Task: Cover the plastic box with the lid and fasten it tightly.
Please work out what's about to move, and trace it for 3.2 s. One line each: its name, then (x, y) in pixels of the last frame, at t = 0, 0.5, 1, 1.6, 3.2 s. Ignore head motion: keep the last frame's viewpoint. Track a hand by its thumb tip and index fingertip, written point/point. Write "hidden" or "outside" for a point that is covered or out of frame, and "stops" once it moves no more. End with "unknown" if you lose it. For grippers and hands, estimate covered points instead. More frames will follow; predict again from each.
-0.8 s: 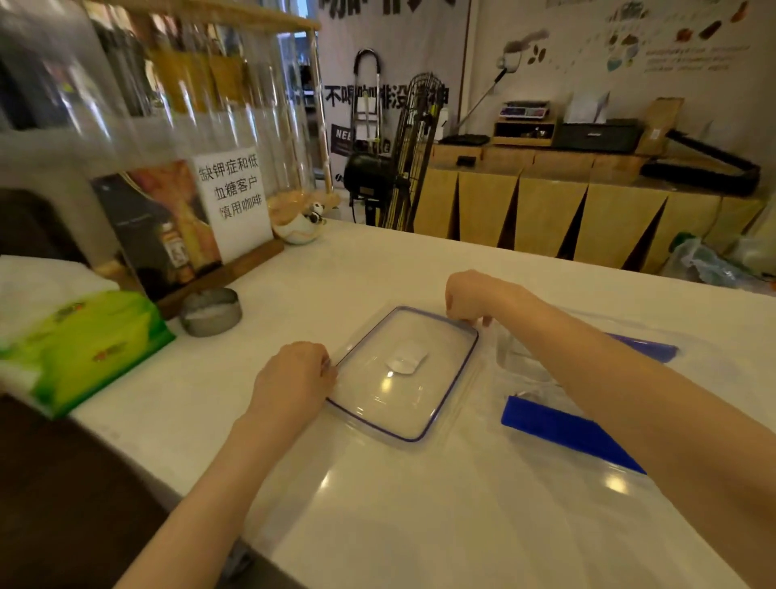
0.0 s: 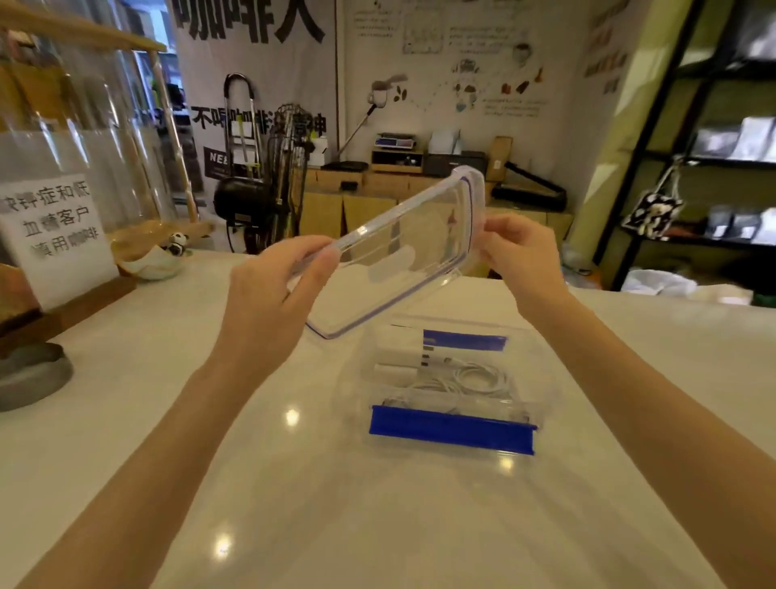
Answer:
clear plastic lid with blue rim: (390, 255) (462, 328) (455, 351) (456, 354) (450, 356)
left hand: (336, 249)/(341, 234) (440, 367)/(434, 347) (419, 397)/(423, 377) (419, 460)/(437, 374) (419, 311)/(410, 307)
right hand: (473, 229)/(465, 223) (539, 317)/(534, 303) (533, 352)/(540, 326) (465, 459)/(458, 375) (484, 318)/(483, 318)

